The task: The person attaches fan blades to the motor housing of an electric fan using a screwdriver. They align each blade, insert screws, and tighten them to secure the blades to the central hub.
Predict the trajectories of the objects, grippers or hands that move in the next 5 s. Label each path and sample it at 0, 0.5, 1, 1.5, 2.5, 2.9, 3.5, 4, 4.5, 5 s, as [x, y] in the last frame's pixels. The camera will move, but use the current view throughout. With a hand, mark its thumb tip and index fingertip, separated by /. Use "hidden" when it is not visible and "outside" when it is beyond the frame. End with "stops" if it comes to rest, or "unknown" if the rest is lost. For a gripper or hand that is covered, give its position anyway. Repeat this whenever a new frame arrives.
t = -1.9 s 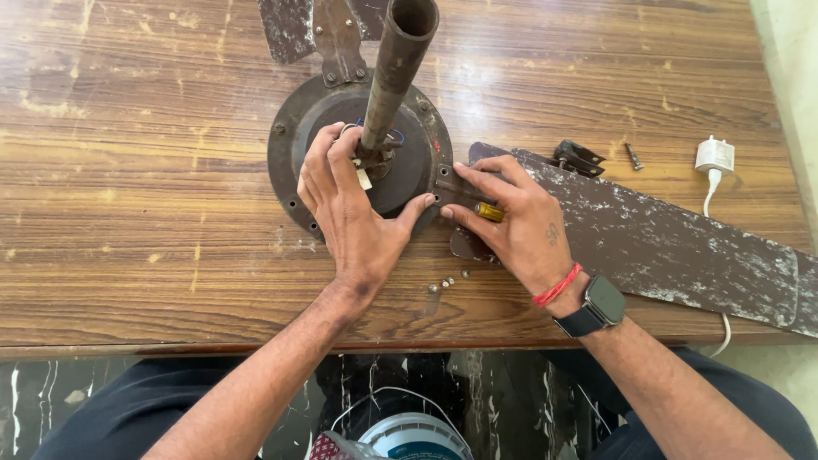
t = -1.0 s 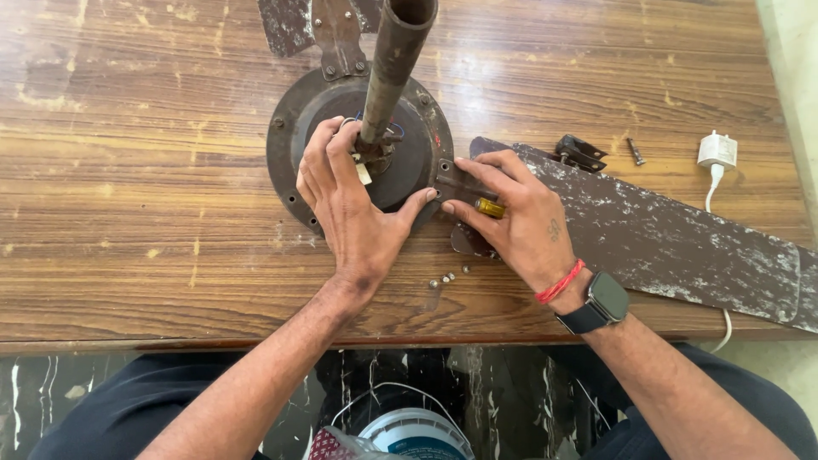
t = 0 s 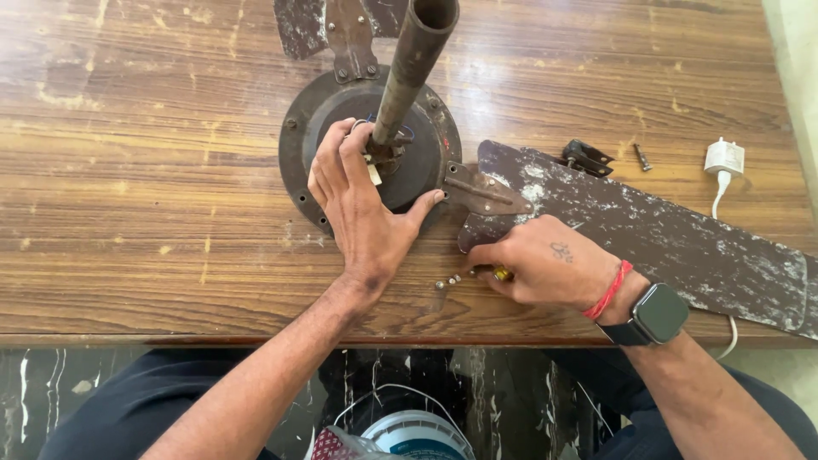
yellow-handled screwdriver: [501, 273] [498, 270] [522, 203] [509, 183] [501, 183] [499, 188] [499, 185] [509, 176] [513, 158] [496, 162]
small metal screw: [470, 272] [468, 278] [480, 192] [471, 167] [455, 169] stops
right hand: [490, 281]/[461, 266] [482, 284]/[468, 272] [490, 203]/[493, 192] [475, 176]/[473, 160] [464, 181]/[459, 163] [463, 181]/[457, 163] [460, 181]/[463, 165] [460, 182]/[474, 153] [514, 151]/[522, 117] [495, 163]/[503, 141]

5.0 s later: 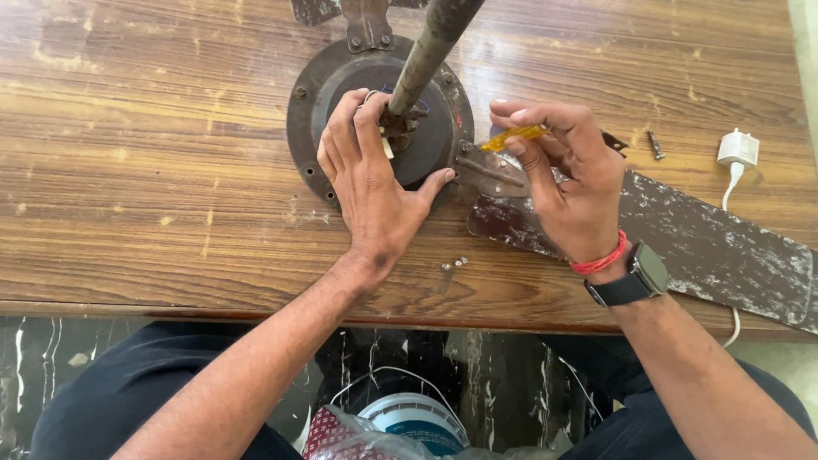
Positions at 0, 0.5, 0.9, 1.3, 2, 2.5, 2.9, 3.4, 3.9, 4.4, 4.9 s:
yellow-handled screwdriver: [511, 137] [507, 133] [507, 134] [498, 133] [494, 138] stops
right hand: [510, 138]/[521, 115] [507, 135]/[520, 115] [504, 138]/[523, 110] [505, 143]/[511, 107] [499, 145]/[515, 132] [498, 147]/[520, 137] [499, 150]/[521, 141] [509, 152]/[525, 146] [508, 148]/[525, 145] stops

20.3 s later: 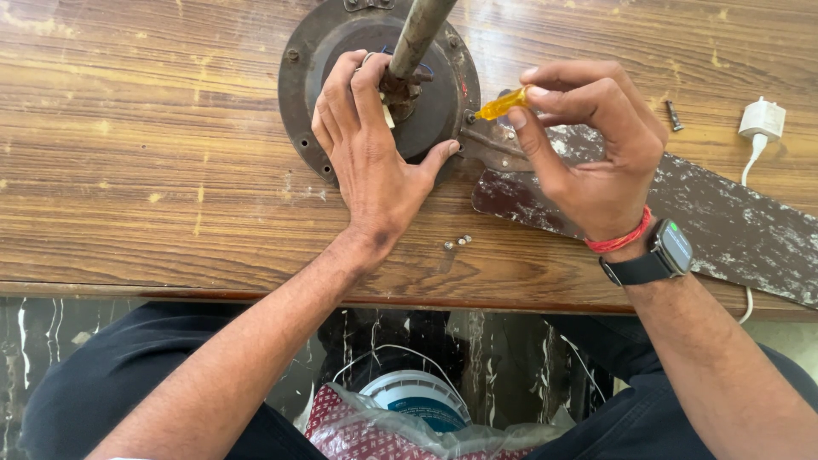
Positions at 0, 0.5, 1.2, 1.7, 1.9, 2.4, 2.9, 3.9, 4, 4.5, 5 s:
yellow-handled screwdriver: [502, 105] [502, 107] [501, 104] [503, 98] [520, 94] hidden hidden [539, 146] [532, 147] [515, 146] [510, 155]
small metal screw: [467, 238] [467, 238] [467, 238] [467, 238] [467, 238] [467, 238] [464, 240] [484, 142] [478, 134] [468, 136] [459, 137]
right hand: [517, 110]/[538, 108] [510, 112]/[538, 107] [509, 112]/[532, 103] [511, 103]/[534, 97] [539, 88]/[570, 64] [510, 176]/[482, 191] [472, 250]/[470, 232] [490, 157]/[488, 138] [485, 148]/[480, 127] [476, 146]/[475, 126] [468, 149]/[463, 132]

